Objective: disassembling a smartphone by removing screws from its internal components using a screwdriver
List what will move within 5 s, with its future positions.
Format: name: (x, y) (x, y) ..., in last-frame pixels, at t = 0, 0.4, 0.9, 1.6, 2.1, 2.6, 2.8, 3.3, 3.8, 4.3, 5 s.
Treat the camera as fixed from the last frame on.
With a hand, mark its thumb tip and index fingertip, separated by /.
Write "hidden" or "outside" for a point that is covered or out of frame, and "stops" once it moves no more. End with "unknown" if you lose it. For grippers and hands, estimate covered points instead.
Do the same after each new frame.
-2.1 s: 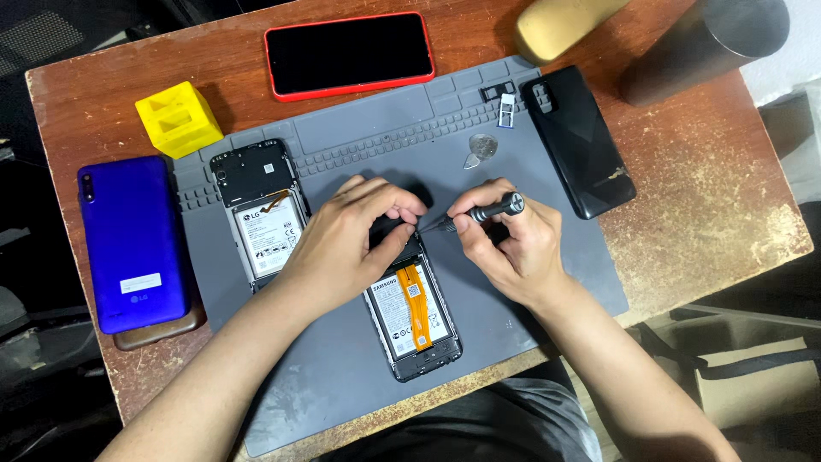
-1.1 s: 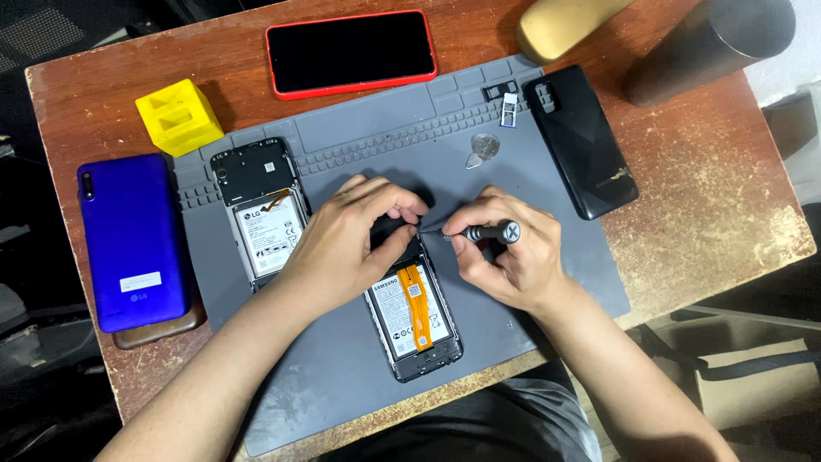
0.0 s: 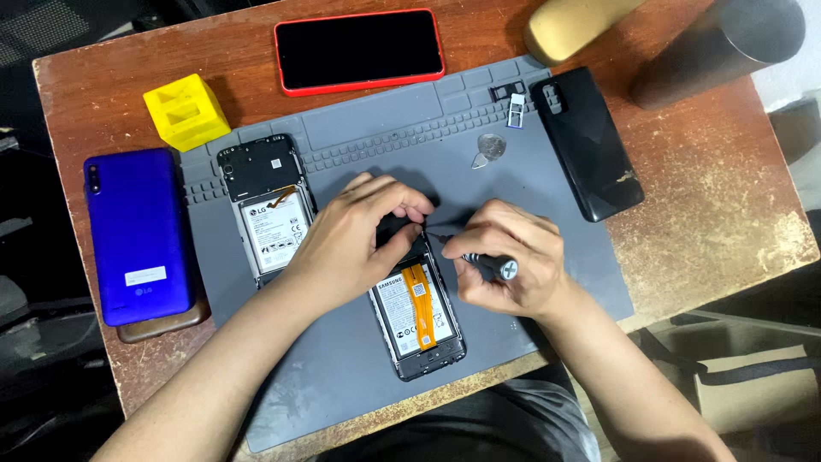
silver precision screwdriver: (475, 258) (478, 264) (484, 278) (485, 275) (486, 276) (487, 274) (490, 269) (491, 269) (493, 238) (492, 233) (481, 220)
right hand: (450, 250)/(446, 257) (456, 254)/(447, 259) (463, 272)/(453, 270) (467, 269)/(457, 265) (466, 271)/(457, 267) (469, 271)/(462, 266) (473, 266)/(467, 258) (472, 266)/(467, 259) (481, 241)/(472, 236) (481, 237)/(472, 230) (463, 226)/(457, 217)

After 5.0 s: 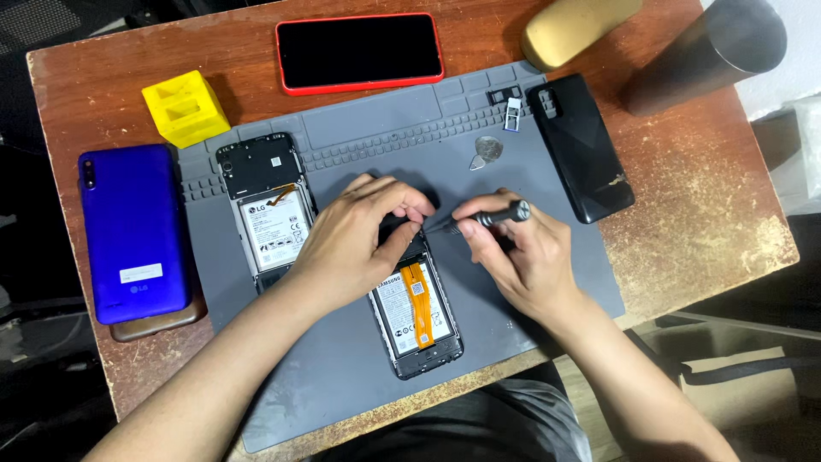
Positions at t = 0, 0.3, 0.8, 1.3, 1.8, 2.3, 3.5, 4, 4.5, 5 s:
silver precision screwdriver: (482, 218) (464, 207) (452, 208) (457, 199) (448, 203) (441, 209) (435, 209) (448, 214) (443, 208) (466, 193)
left hand: (414, 227)/(424, 221) (417, 223)/(424, 218) (437, 229)/(429, 208) (440, 235)/(433, 202) (431, 231)/(429, 208) (428, 229)/(429, 204) (428, 230)/(430, 191) (439, 247)/(435, 183) (423, 231)/(429, 201) (415, 219)/(430, 193)
right hand: (465, 224)/(459, 215) (442, 209)/(447, 203) (422, 209)/(445, 210) (436, 201)/(454, 199) (421, 217)/(433, 207) (413, 227)/(424, 203) (415, 231)/(417, 209) (422, 227)/(426, 215) (416, 240)/(427, 210) (444, 203)/(455, 193)

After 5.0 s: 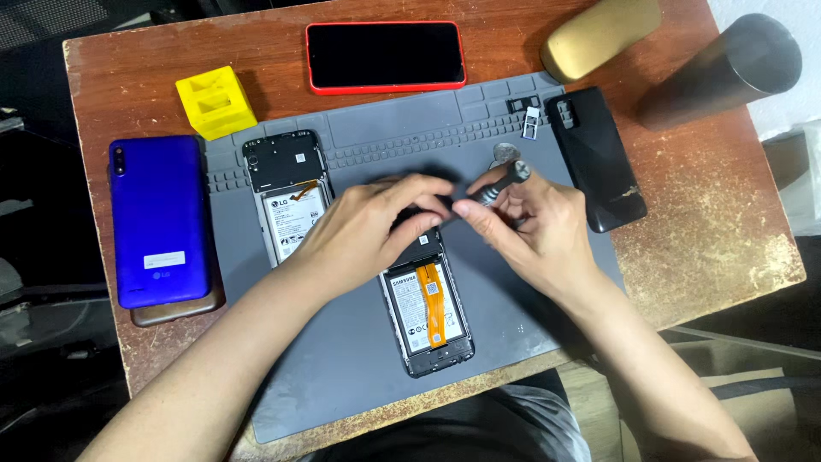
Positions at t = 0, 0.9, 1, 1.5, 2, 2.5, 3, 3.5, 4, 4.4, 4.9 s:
silver precision screwdriver: (488, 195) (442, 159) (442, 159) (456, 163) (515, 215) (511, 221) (509, 222) (509, 223) (511, 224) (510, 225) (514, 229)
left hand: (437, 219)/(453, 193) (370, 152)/(373, 135) (370, 152)/(373, 136) (379, 156)/(383, 143) (421, 204)/(430, 189) (441, 231)/(447, 216) (440, 231)/(447, 217) (444, 242)/(450, 231) stops
right hand: (465, 204)/(476, 195) (426, 170)/(421, 151) (425, 168)/(419, 151) (442, 171)/(432, 157) (501, 221)/(492, 211) (499, 223)/(493, 219) (499, 225)/(493, 221) stops

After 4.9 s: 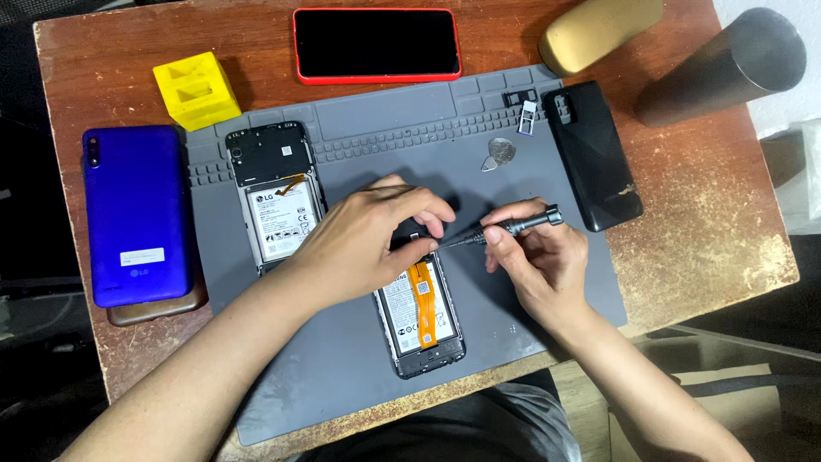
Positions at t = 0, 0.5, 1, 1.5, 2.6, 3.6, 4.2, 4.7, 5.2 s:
silver precision screwdriver: (507, 228) (507, 235) (513, 237) (507, 238) (495, 242) (472, 236) (476, 238) (459, 231) (477, 203)
left hand: (432, 247)/(441, 234) (432, 243)/(441, 233) (427, 237)/(439, 231) (419, 237)/(428, 223) (420, 236)/(426, 223) (450, 256)/(450, 230) (452, 251)/(449, 230) (441, 253)/(436, 229) (425, 244)/(425, 233)
right hand: (490, 229)/(487, 223) (489, 241)/(488, 230) (493, 242)/(490, 233) (490, 239)/(489, 232) (466, 241)/(472, 232) (454, 244)/(446, 224) (449, 243)/(464, 235) (434, 254)/(444, 228) (459, 210)/(475, 216)

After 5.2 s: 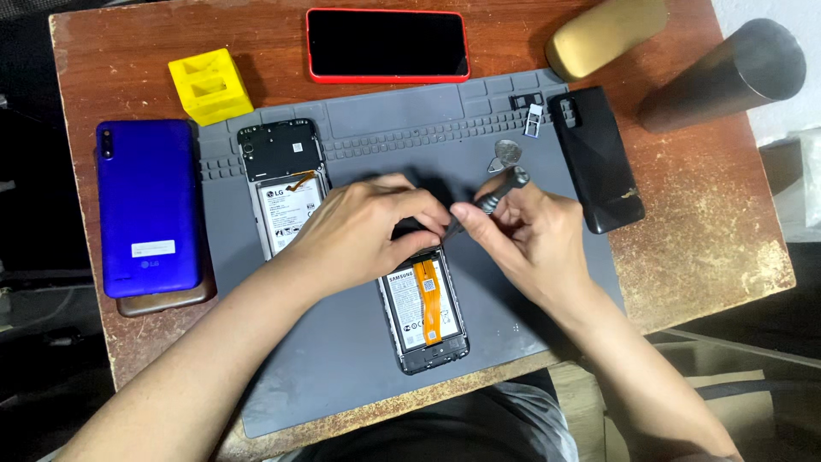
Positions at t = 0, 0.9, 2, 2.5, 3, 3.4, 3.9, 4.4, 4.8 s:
silver precision screwdriver: (488, 201) (494, 225) (512, 221) (505, 214) stops
left hand: (435, 241)/(435, 230) (434, 242)/(436, 234) (436, 240)/(442, 229) (437, 243)/(446, 231) (439, 245)/(446, 234) (443, 246)/(448, 236) (439, 239)/(451, 230) (442, 245)/(452, 234) (445, 245)/(457, 229)
right hand: (469, 208)/(484, 214) (468, 227)/(474, 215) (482, 225)/(491, 216) (490, 213)/(486, 215) (487, 210)/(481, 213) (492, 207)/(486, 212) (493, 208)/(487, 213) (487, 209)/(483, 215) (486, 211)/(486, 216)

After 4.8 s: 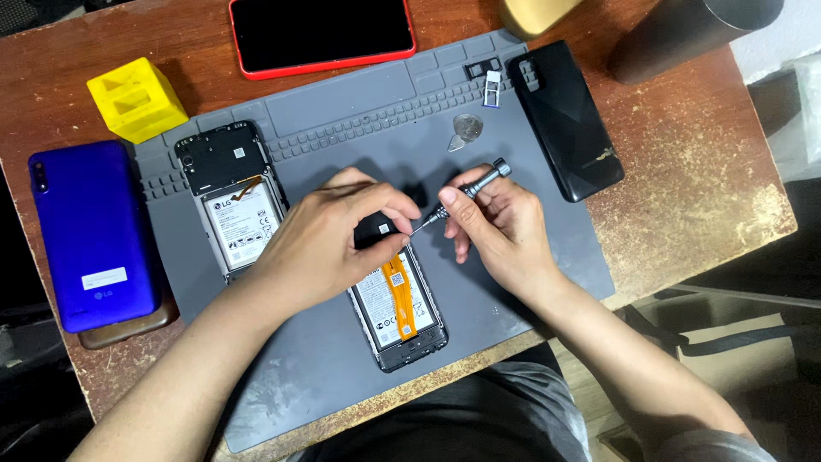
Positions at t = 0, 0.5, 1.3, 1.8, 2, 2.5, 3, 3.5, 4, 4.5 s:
right hand: (444, 195)/(448, 200) (453, 190)/(456, 196) (453, 197)/(465, 205) (447, 203)/(459, 209) (445, 199)/(453, 200) stops

